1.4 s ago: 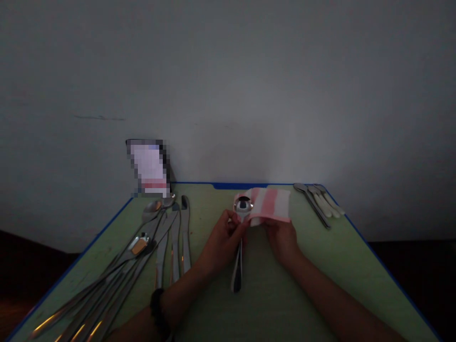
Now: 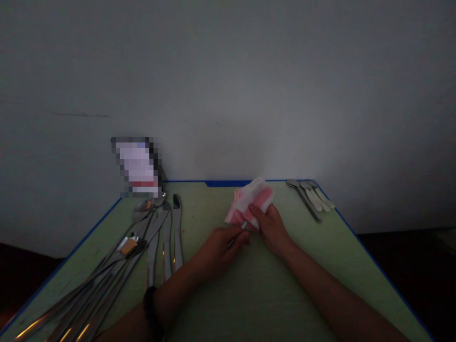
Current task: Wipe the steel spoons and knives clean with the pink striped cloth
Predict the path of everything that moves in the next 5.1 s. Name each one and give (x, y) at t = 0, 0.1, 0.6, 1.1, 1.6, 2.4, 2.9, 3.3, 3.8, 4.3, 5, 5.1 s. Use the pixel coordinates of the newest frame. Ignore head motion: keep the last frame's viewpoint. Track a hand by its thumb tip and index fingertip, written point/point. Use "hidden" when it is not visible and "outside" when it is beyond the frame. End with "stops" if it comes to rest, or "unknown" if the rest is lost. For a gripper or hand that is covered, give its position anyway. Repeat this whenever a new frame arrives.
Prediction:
pink and white striped cloth: (251, 203) (251, 205) (256, 206) (255, 206) (260, 206) (267, 199) (257, 204) (248, 204) (244, 203) (251, 206) (257, 202) (260, 200)
round-bowled steel spoon: (239, 234) (241, 235) (244, 238) (243, 234) (249, 238) (258, 228) (256, 229) (253, 218) (252, 211) (255, 232) (251, 224) (251, 223)
left hand: (247, 238)/(247, 250) (249, 242)/(245, 256) (253, 255)/(241, 271) (250, 251)/(245, 270) (256, 256)/(248, 271) (259, 266)/(256, 273) (258, 258)/(256, 281) (255, 241)/(257, 257) (248, 228)/(253, 246) (258, 254)/(252, 277) (252, 236)/(253, 250) (251, 237)/(252, 253)
right hand: (254, 208)/(252, 203) (254, 208)/(255, 198) (263, 203)/(255, 212) (255, 206)/(254, 200) (266, 200)/(260, 211) (270, 196)/(268, 204) (262, 199)/(256, 210) (252, 206)/(253, 221) (240, 216)/(245, 214) (257, 200)/(253, 210) (271, 193)/(263, 193) (273, 192)/(264, 190)

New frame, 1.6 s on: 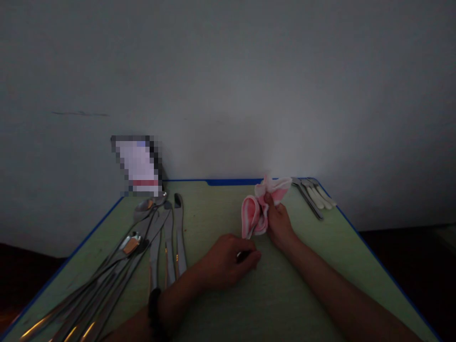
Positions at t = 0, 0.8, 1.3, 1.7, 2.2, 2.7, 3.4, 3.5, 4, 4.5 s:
pink and white striped cloth: (261, 203) (269, 196) (258, 201) (250, 201) (246, 200) (252, 204) (259, 199) (261, 197) stops
round-bowled steel spoon: (251, 236) (260, 226) (258, 226) (255, 215) (254, 208) (257, 230) (253, 221) (253, 220) (255, 227) (253, 228)
left hand: (259, 253)/(251, 267) (262, 262)/(259, 269) (261, 255)/(259, 278) (257, 238)/(259, 254) (250, 225)/(255, 243) (261, 251)/(254, 273) (254, 233)/(255, 247) (254, 234)/(254, 249) (256, 245)/(248, 263) (253, 241)/(256, 252)
right hand: (268, 197)/(262, 208) (272, 193)/(269, 201) (264, 196)/(258, 208) (254, 203)/(255, 218) (242, 213)/(246, 211) (259, 197)/(255, 207) (273, 190)/(264, 191) (275, 189)/(266, 188) (260, 199)/(260, 198) (268, 194)/(257, 201)

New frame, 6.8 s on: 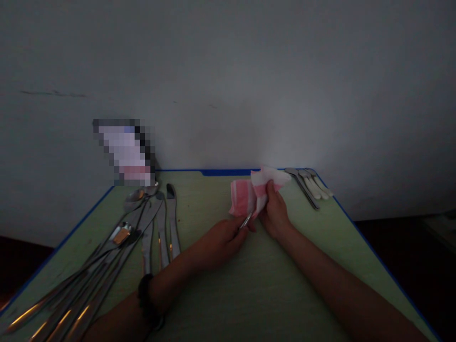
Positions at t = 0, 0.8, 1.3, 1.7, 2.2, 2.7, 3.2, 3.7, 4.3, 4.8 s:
pink and white striped cloth: (256, 193) (264, 194) (252, 194) (253, 194) (255, 193) (248, 193) (262, 191) (246, 196) (242, 199) (258, 192)
round-bowled steel spoon: (247, 221) (244, 209) (245, 218) (244, 218) (246, 217) (244, 214) (257, 213) (250, 198) (249, 194) (255, 212)
left hand: (248, 229)/(255, 234) (244, 221)/(251, 226) (248, 224)/(255, 227) (248, 223)/(255, 230) (247, 226)/(254, 232) (248, 223)/(251, 230) (252, 236)/(250, 254) (249, 224)/(247, 241) (245, 215)/(246, 232) (250, 230)/(246, 246)
right hand: (270, 181)/(261, 184) (281, 182)/(271, 176) (263, 183)/(257, 185) (260, 187)/(260, 184) (266, 183)/(260, 188) (259, 186)/(253, 193) (267, 183)/(265, 193) (252, 194)/(250, 208) (245, 199)/(241, 207) (268, 181)/(261, 181)

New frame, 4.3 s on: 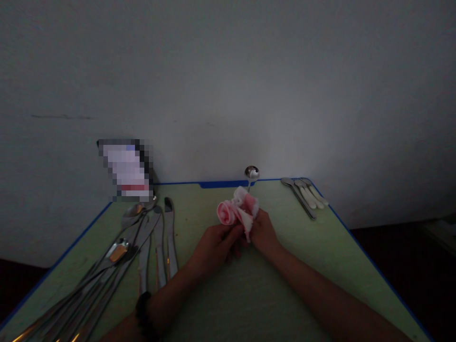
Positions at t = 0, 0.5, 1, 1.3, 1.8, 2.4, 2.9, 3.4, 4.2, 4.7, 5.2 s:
pink and white striped cloth: (239, 211) (255, 203) (245, 211) (254, 203) (246, 210) (245, 210) (245, 210) (249, 208) (248, 208) (236, 217) (211, 193)
round-bowled steel spoon: (246, 205) (252, 223) (244, 227) (245, 233) (246, 239) (237, 235) (237, 239) (240, 236) (244, 237) (205, 224) (177, 200)
left hand: (242, 227)/(244, 244) (247, 242)/(243, 259) (249, 237)/(242, 248) (247, 243)/(238, 255) (247, 250)/(238, 261) (239, 245)/(236, 258) (238, 249)/(242, 262) (243, 244)/(237, 263) (246, 251)/(241, 268) (204, 238)/(206, 248) (172, 206)/(171, 217)
right hand: (242, 210)/(238, 219) (264, 192)/(258, 192) (251, 200)/(248, 198) (265, 191)/(256, 190) (248, 205)/(243, 202) (248, 208)/(246, 205) (249, 206)/(246, 207) (250, 204)/(248, 202) (251, 200)/(246, 200) (237, 207)/(234, 210) (213, 182)/(216, 188)

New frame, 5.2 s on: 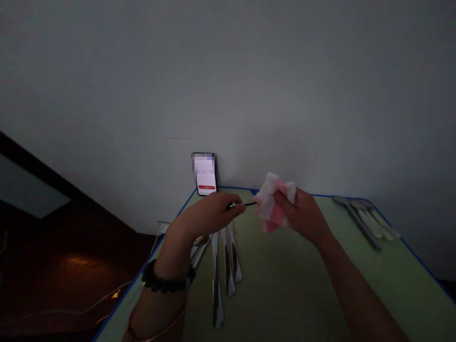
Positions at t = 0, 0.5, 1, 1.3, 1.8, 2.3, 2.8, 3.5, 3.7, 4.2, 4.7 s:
pink and white striped cloth: (274, 202) (278, 204) (278, 193) (285, 208) (288, 201) (290, 203) (297, 242) (321, 214) (313, 213) (327, 225) (328, 209)
round-bowled steel spoon: (249, 204) (247, 206) (247, 201) (254, 207) (255, 202) (255, 204) (261, 219) (281, 202) (274, 200) (280, 215) (274, 196)
left hand: (247, 208)/(242, 216) (247, 211)/(242, 218) (252, 204)/(244, 214) (257, 210)/(249, 220) (255, 206)/(251, 214) (262, 207)/(258, 216) (261, 219)/(256, 226) (284, 208)/(266, 219) (278, 211)/(266, 221) (284, 220)/(267, 234) (251, 202)/(246, 201)
right hand: (278, 193)/(277, 198) (281, 195)/(280, 200) (283, 187)/(276, 196) (284, 200)/(282, 202) (288, 185)/(288, 205) (288, 189)/(286, 202) (295, 231)/(294, 237) (319, 195)/(311, 201) (313, 198)/(304, 198) (323, 208)/(316, 212) (333, 193)/(320, 201)

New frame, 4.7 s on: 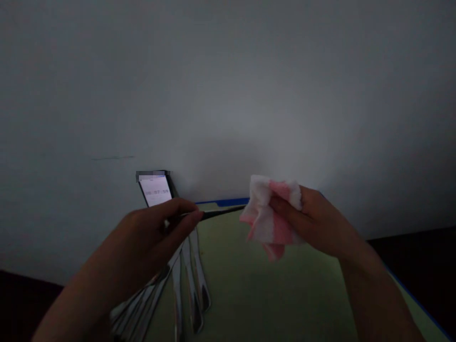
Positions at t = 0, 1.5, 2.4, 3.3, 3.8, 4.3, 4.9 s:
pink and white striped cloth: (272, 215) (280, 185) (256, 196) (236, 260) (275, 249) (270, 235) (266, 274)
round-bowled steel spoon: (228, 210) (237, 202) (246, 219) (235, 240) (247, 228) (236, 219) (250, 250)
left hand: (201, 223)/(198, 222) (231, 213)/(227, 225) (247, 231)/(250, 229) (221, 220)/(223, 233) (220, 211)/(226, 219) (207, 206)/(212, 213) (238, 239)/(230, 249)
right hand: (273, 199)/(267, 207) (292, 178)/(277, 174) (259, 193)/(258, 193) (229, 244)/(235, 257) (261, 238)/(267, 248) (259, 224)/(253, 231) (254, 254)/(255, 264)

